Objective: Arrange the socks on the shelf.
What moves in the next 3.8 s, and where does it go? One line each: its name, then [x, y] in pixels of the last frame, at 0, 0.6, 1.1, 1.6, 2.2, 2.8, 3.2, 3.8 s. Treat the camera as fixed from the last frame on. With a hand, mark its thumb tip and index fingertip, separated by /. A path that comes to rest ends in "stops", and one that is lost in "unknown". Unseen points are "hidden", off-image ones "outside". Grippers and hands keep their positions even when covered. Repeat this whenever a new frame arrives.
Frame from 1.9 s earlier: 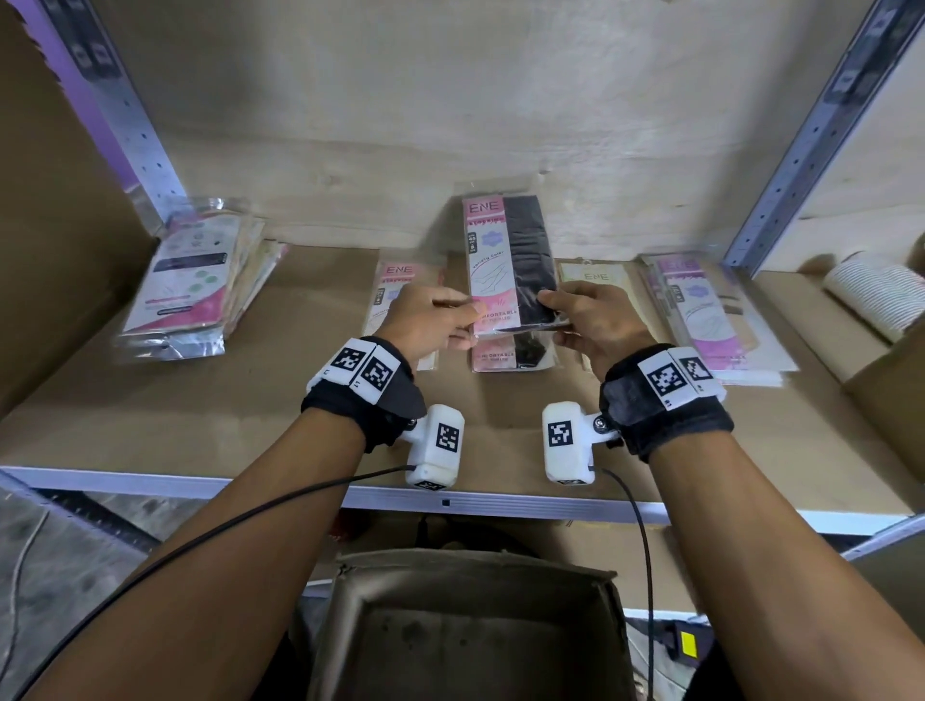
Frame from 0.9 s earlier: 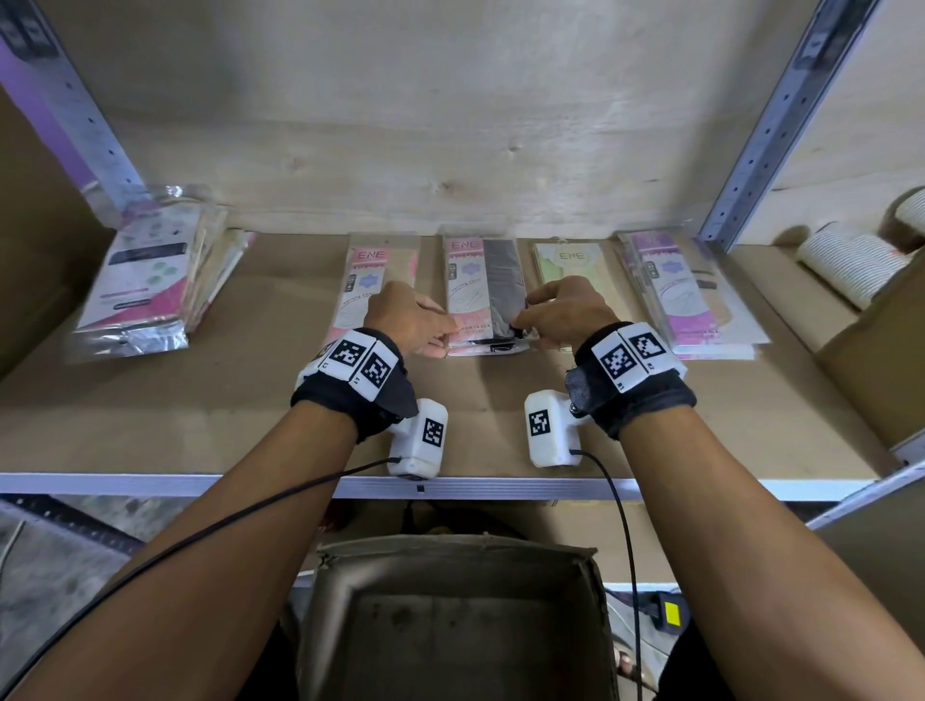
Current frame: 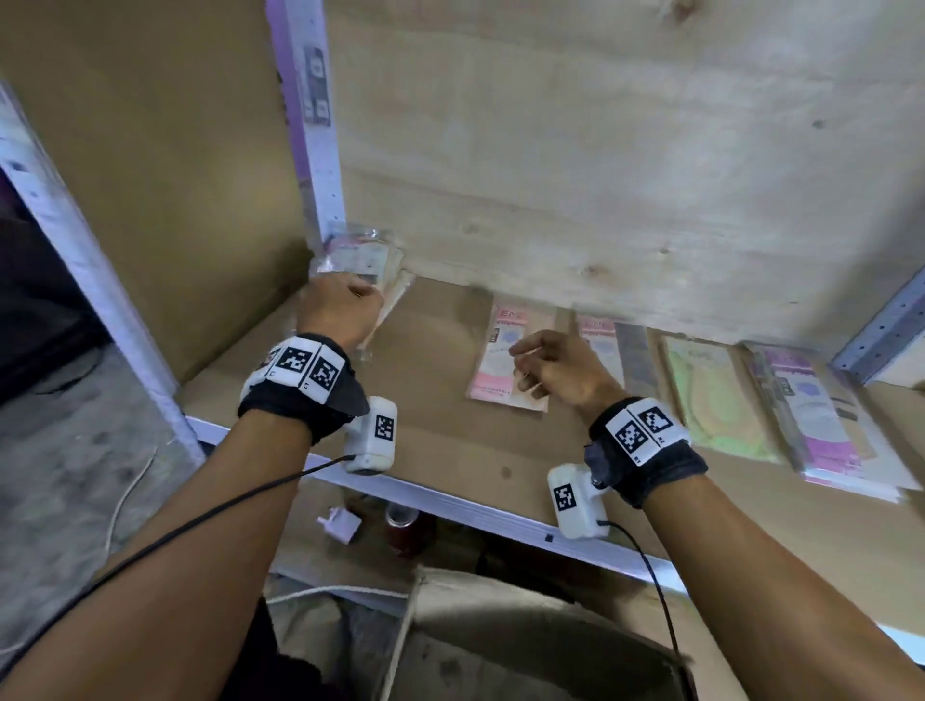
beige socks packet with pink label: [358, 263] [348, 286] [418, 306] [513, 298] [556, 388] [599, 413] [592, 422] [579, 413]
left hand: [372, 291]/[374, 298] [341, 307]/[322, 297] [385, 320]/[383, 296] [499, 292]/[488, 309] [512, 293]/[495, 293] [533, 290]/[521, 334] [524, 304]/[511, 342] [500, 326]/[507, 340]
right hand: [522, 363]/[514, 358] [382, 323]/[387, 315] [465, 294]/[452, 290] [581, 333]/[565, 323] [597, 408]/[579, 403] [659, 429]/[648, 419] [662, 438]/[641, 419] [653, 435]/[636, 414]

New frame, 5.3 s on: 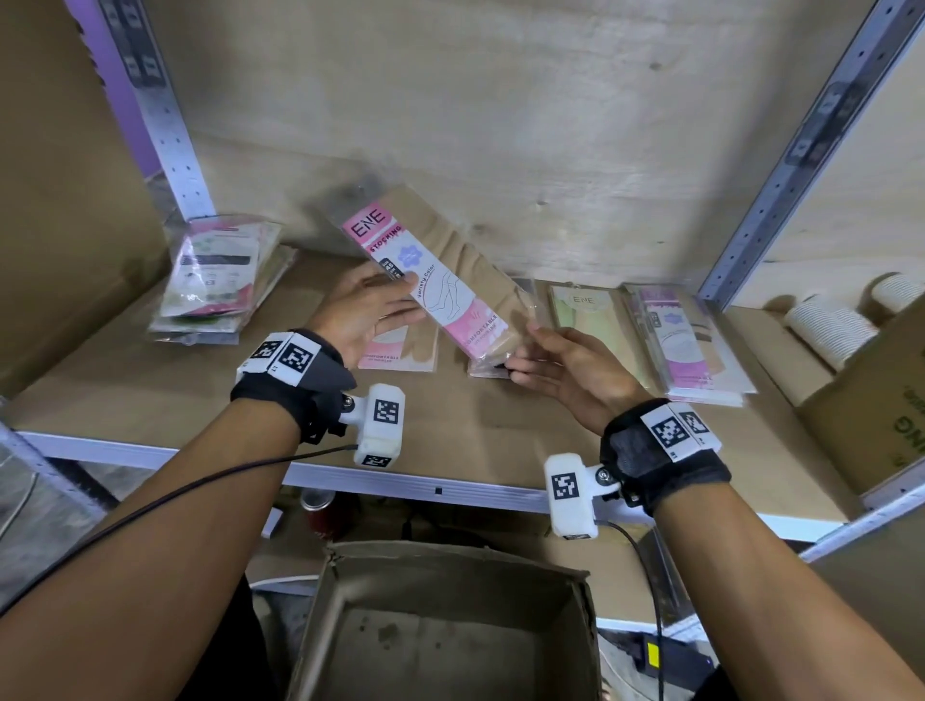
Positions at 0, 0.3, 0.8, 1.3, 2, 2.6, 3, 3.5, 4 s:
beige socks packet with pink label: [435, 275] [431, 275] [434, 278] [432, 289] [440, 284] [458, 290] [480, 299] [484, 306] [385, 270]
left hand: [418, 278]/[416, 274] [415, 277]/[411, 269] [417, 280]/[414, 271] [471, 330]/[454, 303] [469, 328]/[459, 299] [477, 344]/[467, 295] [479, 363]/[481, 317] [476, 372]/[480, 328] [393, 337]/[396, 319]
right hand: [527, 322]/[528, 333] [527, 317]/[529, 322] [533, 320]/[525, 317] [506, 330]/[500, 325] [508, 338]/[509, 331] [530, 324]/[509, 321] [511, 356]/[510, 338] [507, 353]/[503, 344] [433, 336]/[444, 323]

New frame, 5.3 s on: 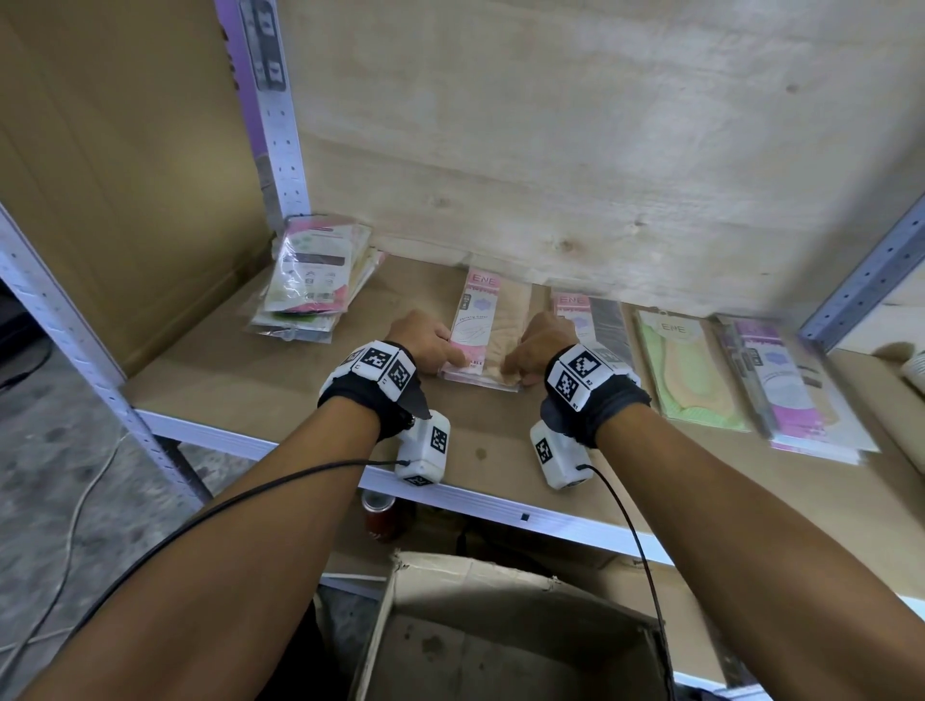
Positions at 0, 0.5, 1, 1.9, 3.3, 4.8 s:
black socks packet with pink label: [314, 266] [314, 266] [311, 266] [428, 283] [558, 374] [552, 332]
left hand: [466, 365]/[456, 355] [346, 267]/[350, 259] [295, 284]/[284, 273] [405, 267]/[402, 262] [483, 275]/[457, 321] [473, 300]/[482, 314]
right hand: [510, 379]/[520, 366] [422, 310]/[436, 299] [347, 292]/[357, 286] [486, 296]/[491, 278] [627, 377]/[612, 368] [619, 357]/[598, 345]

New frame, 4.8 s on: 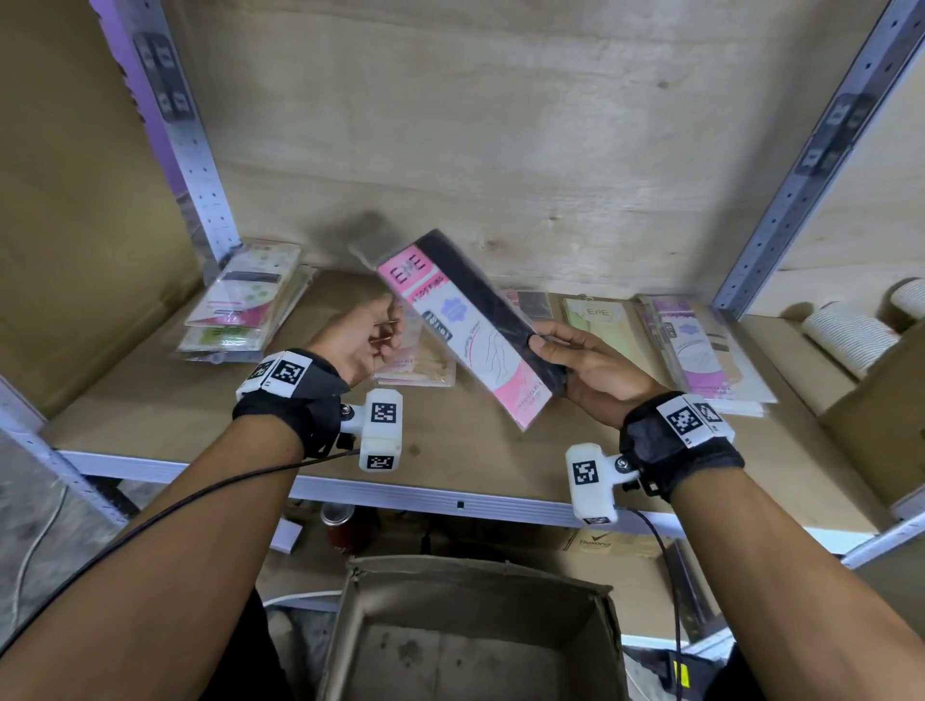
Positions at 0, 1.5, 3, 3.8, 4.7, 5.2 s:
black socks packet with pink label: [468, 327] [521, 328] [524, 316] stops
beige socks packet with pink label: [247, 283] [247, 283] [248, 282] [320, 263] [485, 367] [505, 360]
left hand: [394, 305]/[404, 317] [500, 366]/[488, 354] [230, 318]/[230, 340] [296, 272]/[295, 271] [397, 262]/[398, 295] [433, 263]/[432, 300]
right hand: [531, 343]/[515, 335] [550, 355]/[562, 339] [271, 323]/[262, 323] [392, 221]/[378, 241] [529, 364]/[524, 358] [557, 363]/[545, 363]

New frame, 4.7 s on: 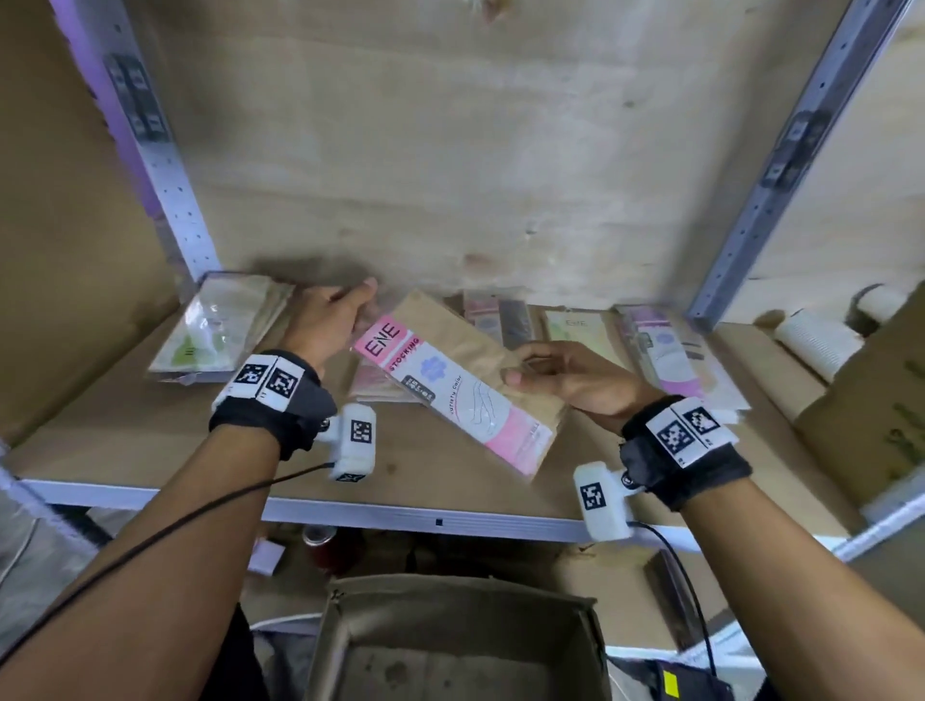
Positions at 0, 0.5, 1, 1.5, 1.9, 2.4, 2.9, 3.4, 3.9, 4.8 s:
beige socks packet with pink label: [460, 383] [474, 376] [499, 317] [462, 311] [395, 314] [401, 338] stops
green packet of peach socks: [214, 324] [214, 324] [214, 324] [214, 324] [214, 324] [214, 324] [214, 324] [212, 325] [271, 266] [434, 366]
left hand: [373, 280]/[374, 312] [407, 280]/[407, 317] [431, 308]/[446, 349] [430, 363]/[432, 354] [362, 356]/[355, 360] [365, 365]/[356, 375] [223, 318]/[217, 320] [182, 352]/[187, 352] [247, 283]/[226, 299] [420, 321]/[415, 315]
right hand: [505, 379]/[500, 373] [532, 378]/[521, 378] [537, 336]/[540, 338] [490, 360]/[486, 357] [412, 356]/[425, 347] [416, 369]/[439, 334] [325, 317]/[327, 310] [251, 346]/[254, 329] [333, 222]/[322, 260] [479, 388]/[469, 385]

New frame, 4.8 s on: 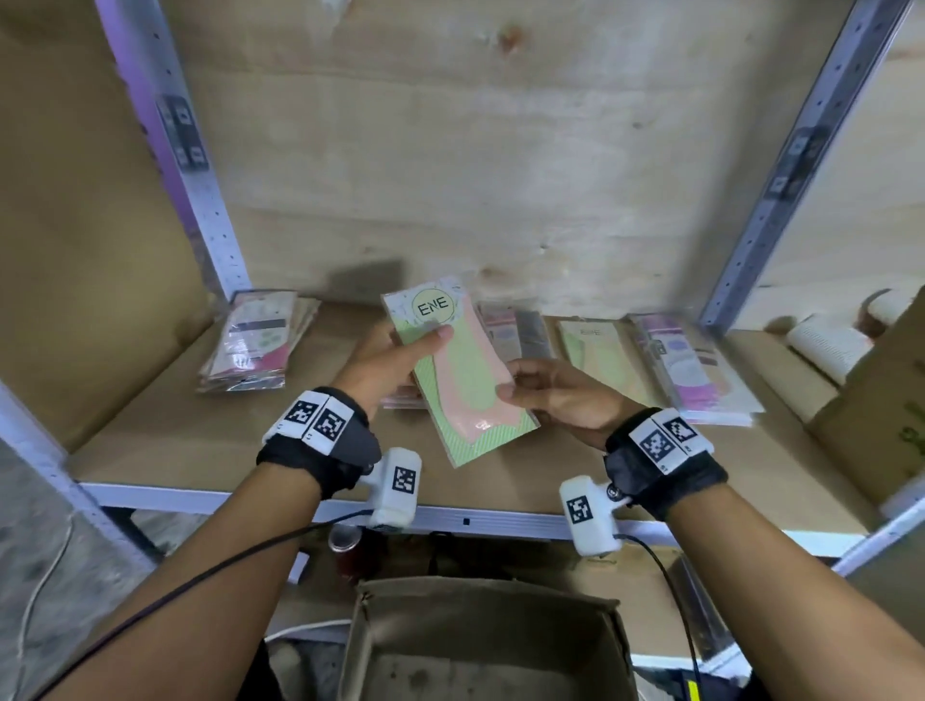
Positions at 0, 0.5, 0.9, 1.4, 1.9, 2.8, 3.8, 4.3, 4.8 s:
green packet of peach socks: [460, 371] [577, 324] [615, 332] [617, 364] [620, 365] [598, 355] stops
beige socks packet with pink label: [254, 335] [254, 335] [254, 335] [254, 335] [254, 335] [259, 332] [304, 305] [433, 354] [455, 399]
left hand: [445, 330]/[440, 325] [539, 314]/[533, 321] [589, 357]/[574, 348] [588, 382]/[571, 360] [592, 370]/[576, 351] [237, 347]/[232, 348] [275, 304]/[264, 317] [398, 325]/[402, 324] [387, 314]/[387, 332]
right hand: [502, 392]/[491, 390] [604, 346]/[599, 349] [634, 375]/[631, 354] [649, 387]/[658, 369] [645, 385]/[653, 370] [368, 350]/[358, 349] [363, 249]/[348, 275] [461, 376]/[449, 370] [507, 400]/[496, 391]

